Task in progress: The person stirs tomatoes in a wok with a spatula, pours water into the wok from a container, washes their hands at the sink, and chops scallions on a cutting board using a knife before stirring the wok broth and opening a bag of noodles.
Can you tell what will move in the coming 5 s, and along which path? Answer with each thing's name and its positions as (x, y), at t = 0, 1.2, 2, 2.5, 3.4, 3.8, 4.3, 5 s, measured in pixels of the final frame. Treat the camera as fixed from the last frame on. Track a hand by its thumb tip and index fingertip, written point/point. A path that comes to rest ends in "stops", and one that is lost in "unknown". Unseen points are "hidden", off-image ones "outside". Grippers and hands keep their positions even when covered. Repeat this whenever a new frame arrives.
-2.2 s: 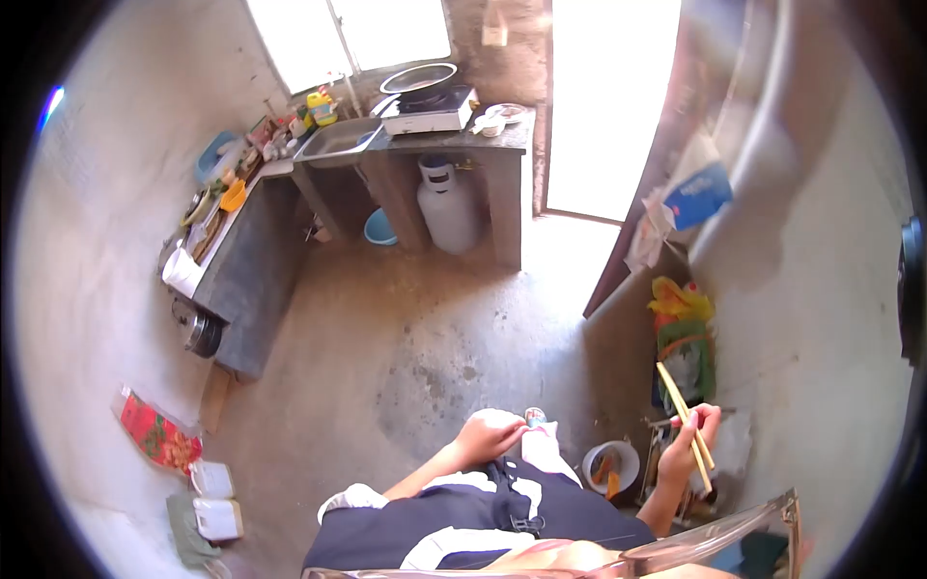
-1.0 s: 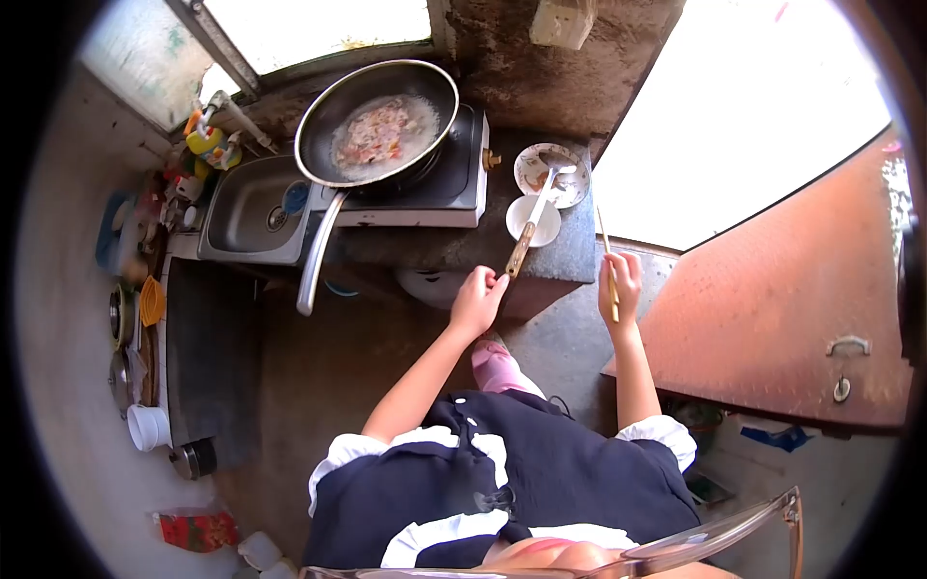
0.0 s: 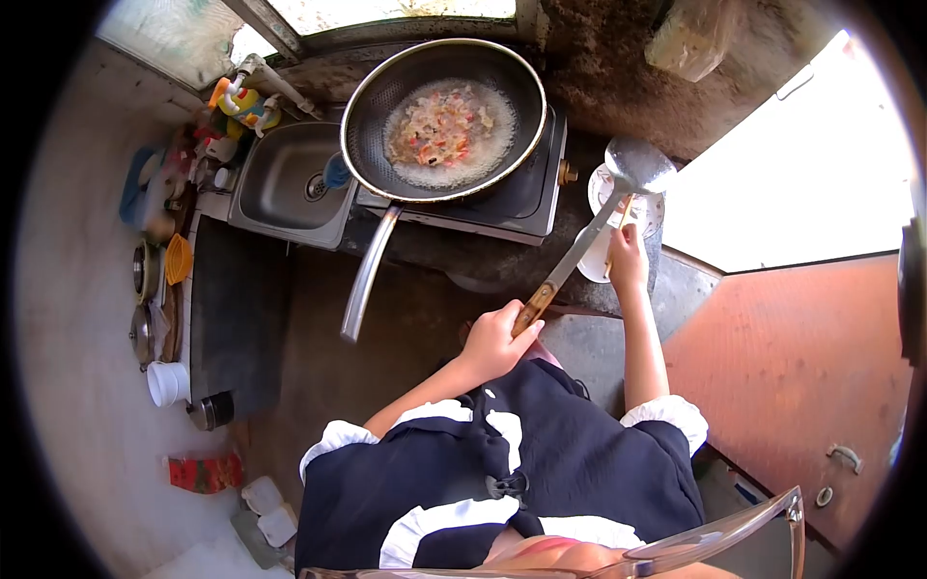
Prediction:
metal spatula with wooden handle: (587, 240) (508, 184) (581, 126) (484, 106) (503, 152) (457, 109) (483, 97) (520, 157)
left hand: (539, 323)/(519, 326) (463, 333)/(468, 347) (439, 350)/(464, 352) (397, 334)/(417, 344) (375, 324)/(396, 331) (363, 326)/(381, 331) stops
right hand: (617, 247)/(615, 235) (510, 329)/(496, 298) (603, 279)/(611, 255) (526, 147)/(522, 123) (587, 190)/(543, 160) (534, 126)/(487, 104) (545, 118)/(521, 95) (607, 206)/(585, 173)

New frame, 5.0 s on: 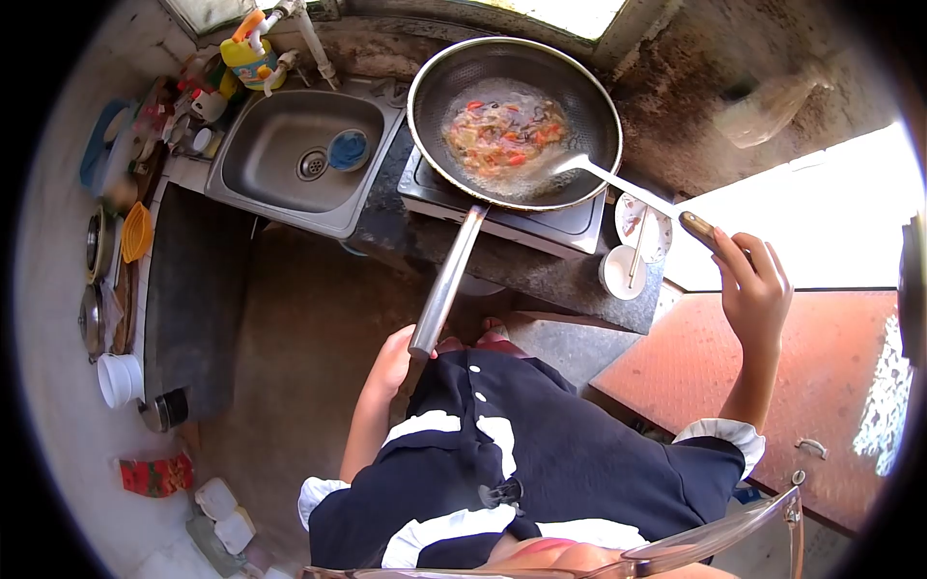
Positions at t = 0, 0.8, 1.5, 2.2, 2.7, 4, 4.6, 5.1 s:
metal spatula with wooden handle: (630, 188) (565, 113) (630, 185) (559, 133) (617, 155) (552, 92) (517, 67) (527, 73)
left hand: (426, 336)/(439, 335) (400, 342)/(412, 352) (422, 335)/(434, 342) (403, 343)/(417, 355) (411, 340)/(426, 346) (410, 338)/(425, 347) (389, 331)/(404, 339) (392, 324)/(406, 333)
right hand: (721, 256)/(720, 231) (643, 158)/(639, 136) (726, 247)/(724, 227) (646, 180)/(643, 159) (691, 212)/(692, 190) (646, 113)/(640, 86) (601, 74)/(590, 54) (603, 78)/(597, 62)

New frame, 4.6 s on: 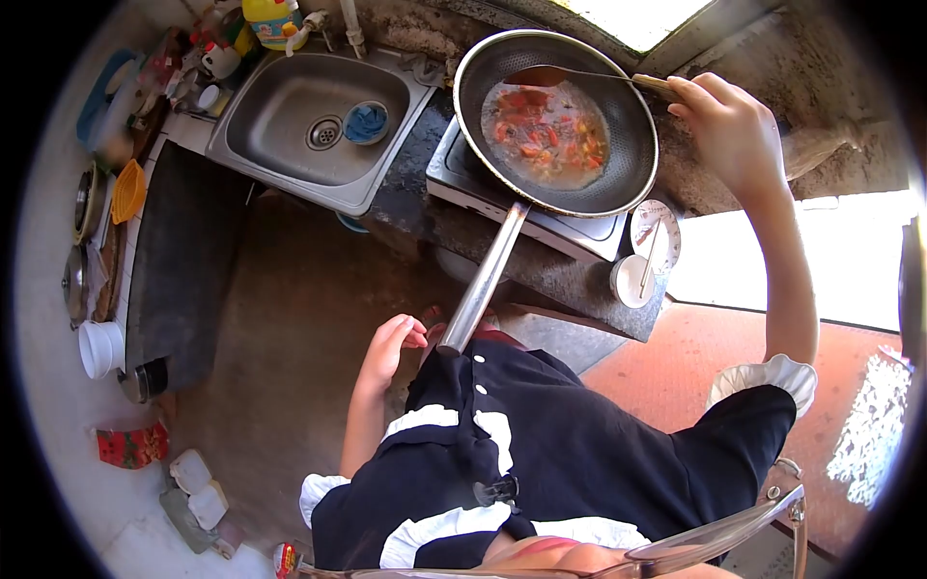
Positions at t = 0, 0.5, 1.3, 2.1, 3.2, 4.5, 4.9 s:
metal spatula with wooden handle: (600, 75) (605, 82) (591, 58) (610, 62) (718, 143) (633, 171) (638, 144)
left hand: (407, 321)/(421, 331) (411, 314)/(425, 325) (409, 305)/(431, 319) (485, 315)/(488, 322) (479, 307)/(487, 319) stops
right hand: (681, 104)/(675, 83) (678, 106)/(675, 90) (664, 51)/(662, 42) (685, 62)/(684, 52) (776, 204)/(786, 179) (715, 191)/(721, 216) (728, 189)/(720, 197)

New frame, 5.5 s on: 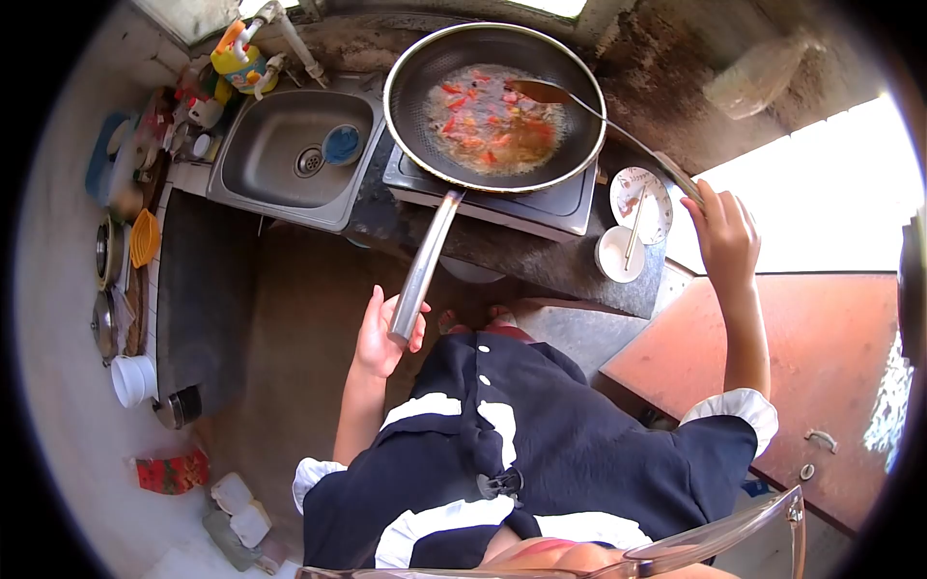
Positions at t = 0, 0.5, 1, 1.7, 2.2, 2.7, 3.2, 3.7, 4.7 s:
metal spatula with wooden handle: (616, 127) (588, 150) hidden hidden hidden hidden hidden hidden hidden
clear plastic bag of noodles: hidden hidden hidden outside outside outside outside outside (614, 572)
left hand: (373, 286)/(424, 307) (435, 308)/(461, 328) (491, 323)/(478, 340) (629, 500)/(610, 498) outside outside outside outside outside
right hand: (686, 202)/(703, 183) (654, 224)/(668, 205) (588, 267)/(604, 260) (581, 555)/(565, 557) outside outside outside outside (654, 545)/(644, 547)

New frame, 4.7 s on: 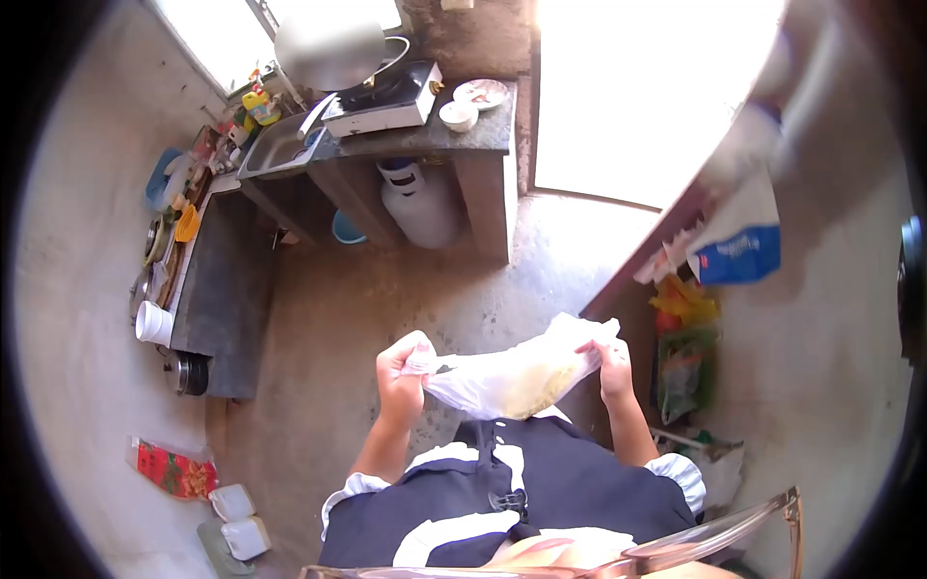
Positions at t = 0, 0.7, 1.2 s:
clear plastic bag of noodles: (519, 376) (495, 104) (487, 56)
left hand: (428, 349)/(430, 367) (486, 82)/(453, 87) (500, 37)/(469, 51)
right hand: (594, 341)/(578, 349) (545, 88)/(533, 90) (506, 42)/(499, 48)

